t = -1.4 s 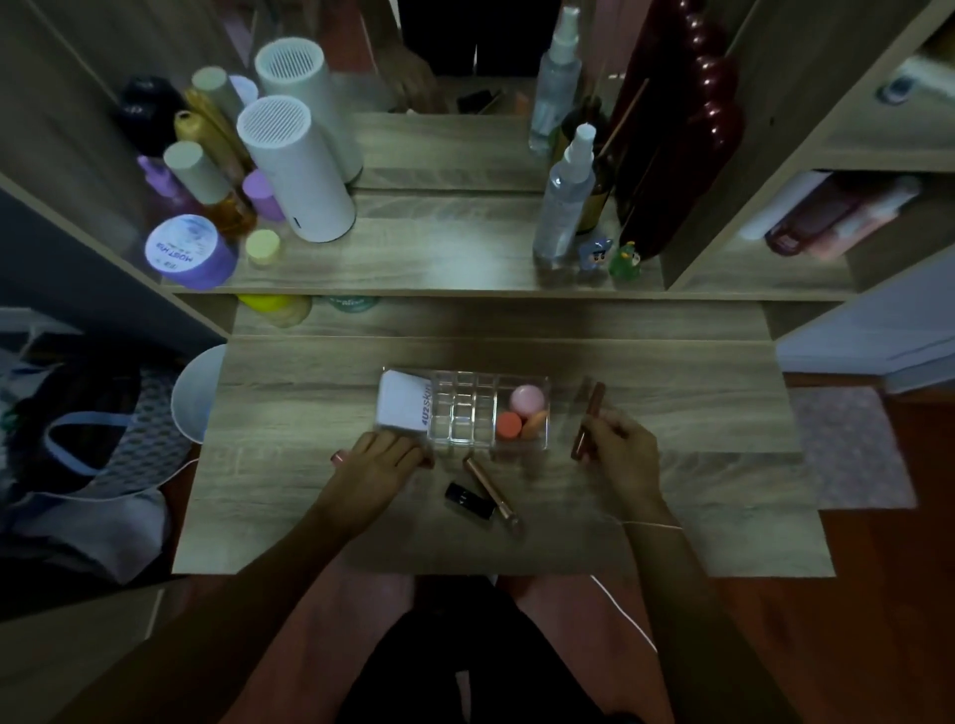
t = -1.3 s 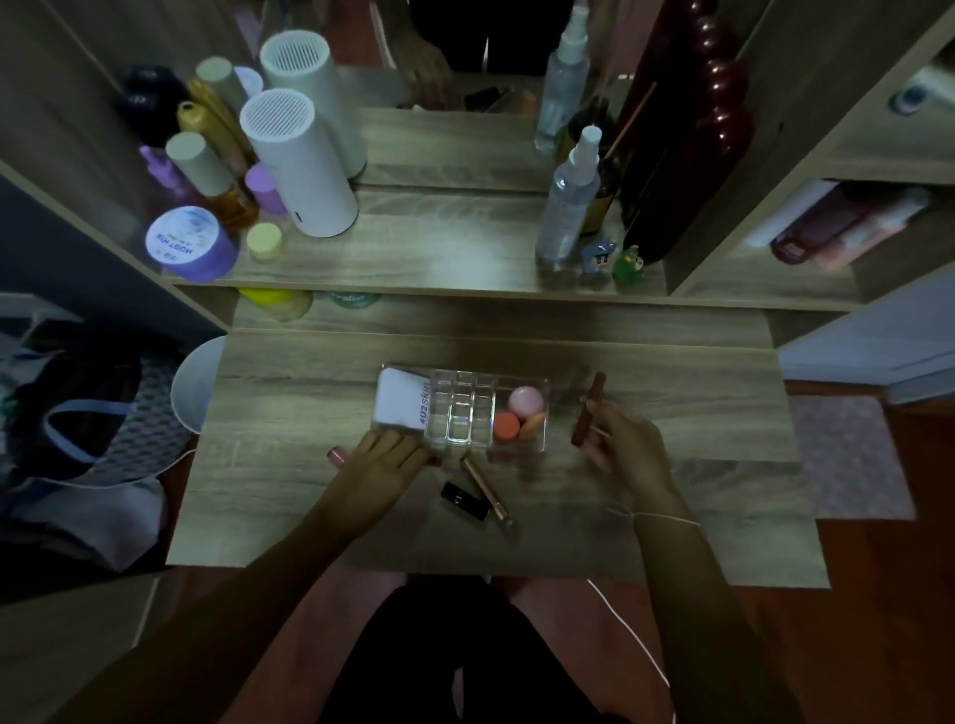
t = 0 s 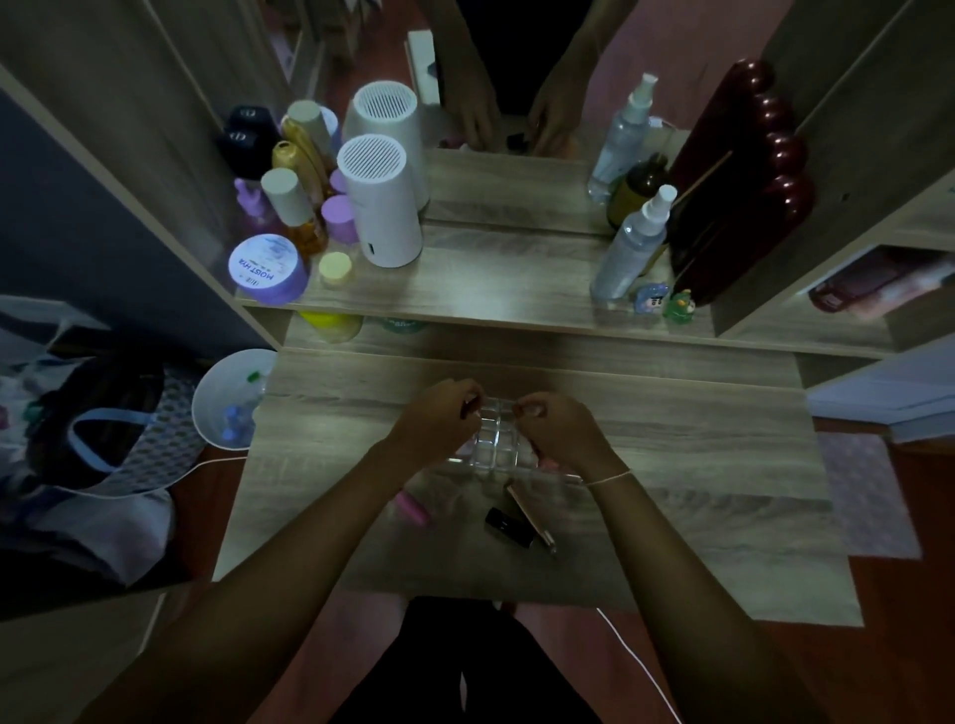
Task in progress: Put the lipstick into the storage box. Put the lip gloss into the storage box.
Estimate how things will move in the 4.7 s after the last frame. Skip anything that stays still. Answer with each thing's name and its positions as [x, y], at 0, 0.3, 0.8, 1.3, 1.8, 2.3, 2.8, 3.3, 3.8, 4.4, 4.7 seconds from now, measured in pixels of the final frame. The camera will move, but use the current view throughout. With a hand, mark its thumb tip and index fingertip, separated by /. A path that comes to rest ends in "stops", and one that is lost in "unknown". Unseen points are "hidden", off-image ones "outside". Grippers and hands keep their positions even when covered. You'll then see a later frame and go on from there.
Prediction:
reddish-brown lipstick tube: [469, 406] [477, 401] [497, 393] [487, 394] stops
pink lip gloss tube: [410, 508] [410, 508] [410, 508] [410, 508] [410, 508] [410, 508] [410, 508] [400, 488] [384, 458] [463, 415] [481, 415]
gold tube with silver end: [530, 517] [530, 517] [530, 517] [530, 517] [530, 517] [530, 517] [530, 517] [518, 504] [528, 501] [565, 425] [550, 416]
left hand: [473, 411]/[479, 397] [475, 409]/[478, 402] [497, 398]/[500, 395] [488, 410]/[493, 386] [489, 408]/[485, 401] [488, 409]/[487, 387] [398, 443]/[386, 427] [427, 491]/[390, 474] [402, 468]/[378, 436] [484, 428]/[472, 406] [491, 426]/[483, 409]
right hand: [521, 413]/[516, 407] [518, 410]/[523, 411] [510, 394]/[504, 391] [514, 410]/[515, 401] [515, 411]/[515, 404] [516, 413]/[517, 397] [547, 466]/[549, 474] [523, 520]/[539, 503] [525, 519]/[535, 506] [561, 435]/[567, 430] [550, 425]/[554, 415]

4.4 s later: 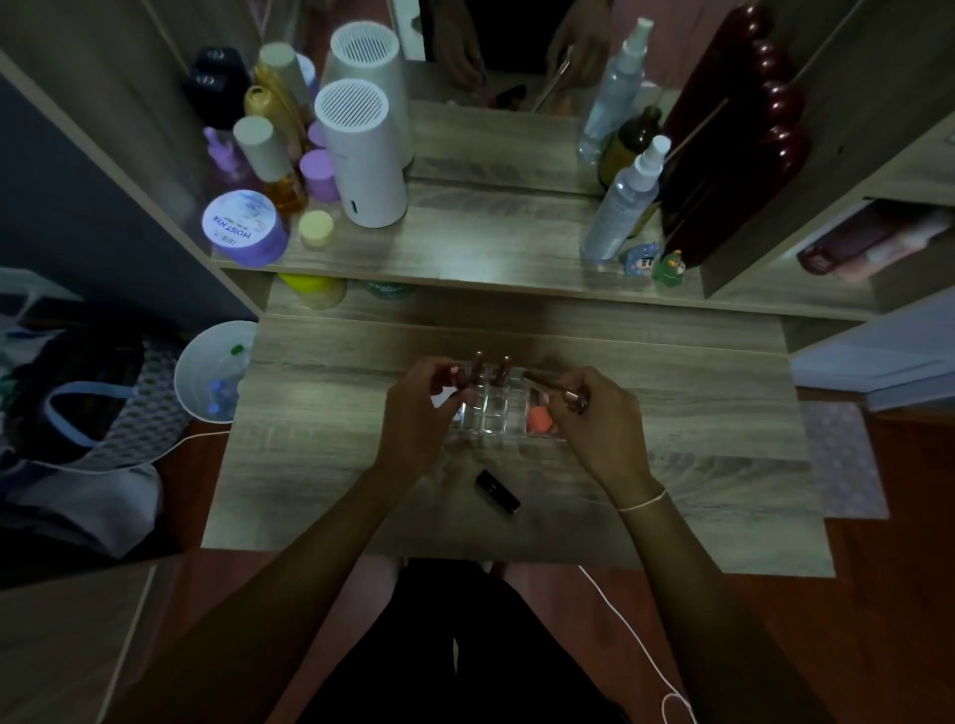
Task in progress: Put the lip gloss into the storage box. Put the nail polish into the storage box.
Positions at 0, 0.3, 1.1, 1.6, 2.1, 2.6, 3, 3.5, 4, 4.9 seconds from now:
pink lip gloss tube: [452, 378] [470, 378] [473, 386] stops
gold tube with silver end: [554, 388] [539, 379] [527, 372] stops
black nail polish bottle: [497, 491] [497, 491] [497, 491] [497, 491] [497, 491] [498, 490] [515, 463] [504, 398] stops
left hand: [473, 392]/[461, 370] [480, 390]/[472, 373] [467, 393]/[472, 381] [474, 396]/[474, 382] [477, 398]/[466, 379] [468, 483]/[473, 446] [464, 487]/[471, 443] [461, 486]/[471, 445] [461, 492]/[469, 444] [463, 496]/[471, 450]
right hand: [550, 397]/[556, 392] [539, 389]/[543, 379] [525, 385]/[523, 370] [524, 386]/[523, 368] [532, 411]/[537, 407] [496, 503]/[514, 471] [516, 473]/[524, 444] [506, 409]/[510, 392] [507, 403]/[501, 385] [512, 408]/[514, 404]

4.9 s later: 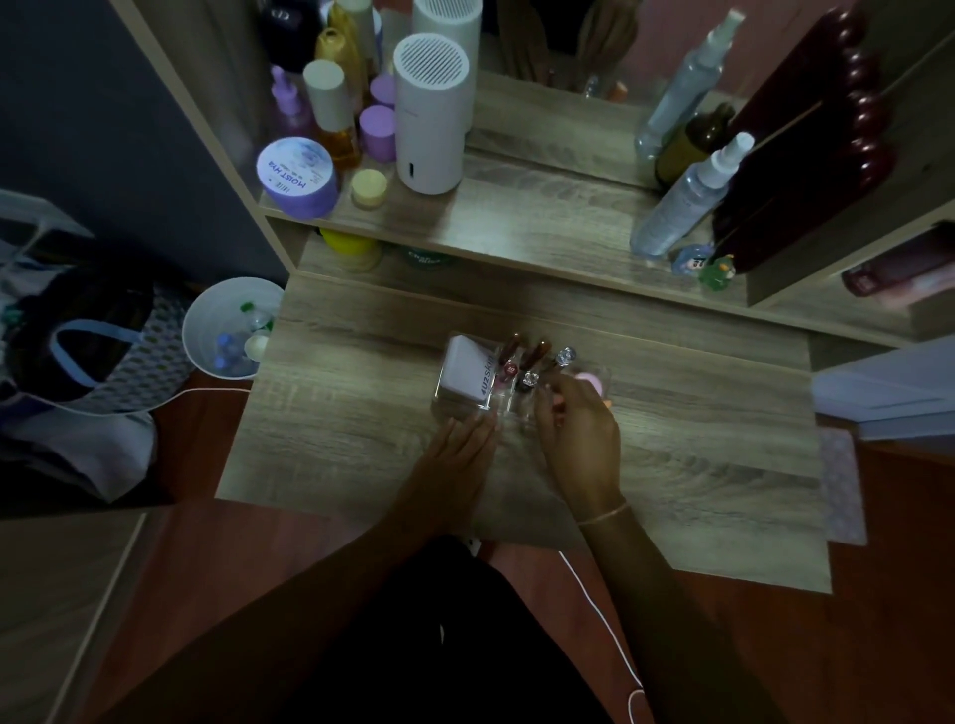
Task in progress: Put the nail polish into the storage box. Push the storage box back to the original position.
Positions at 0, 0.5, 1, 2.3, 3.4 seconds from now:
clear plastic storage box: [519, 388] [519, 388] [521, 385] [651, 389] [704, 377]
left hand: [483, 475]/[495, 430] [444, 458]/[417, 409] [459, 439]/[434, 400] [575, 461]/[575, 402] [654, 445]/[641, 386]
right hand: [546, 393]/[548, 389] [548, 476]/[589, 439] [543, 471]/[583, 436] [671, 458]/[720, 435] [731, 439]/[775, 417]

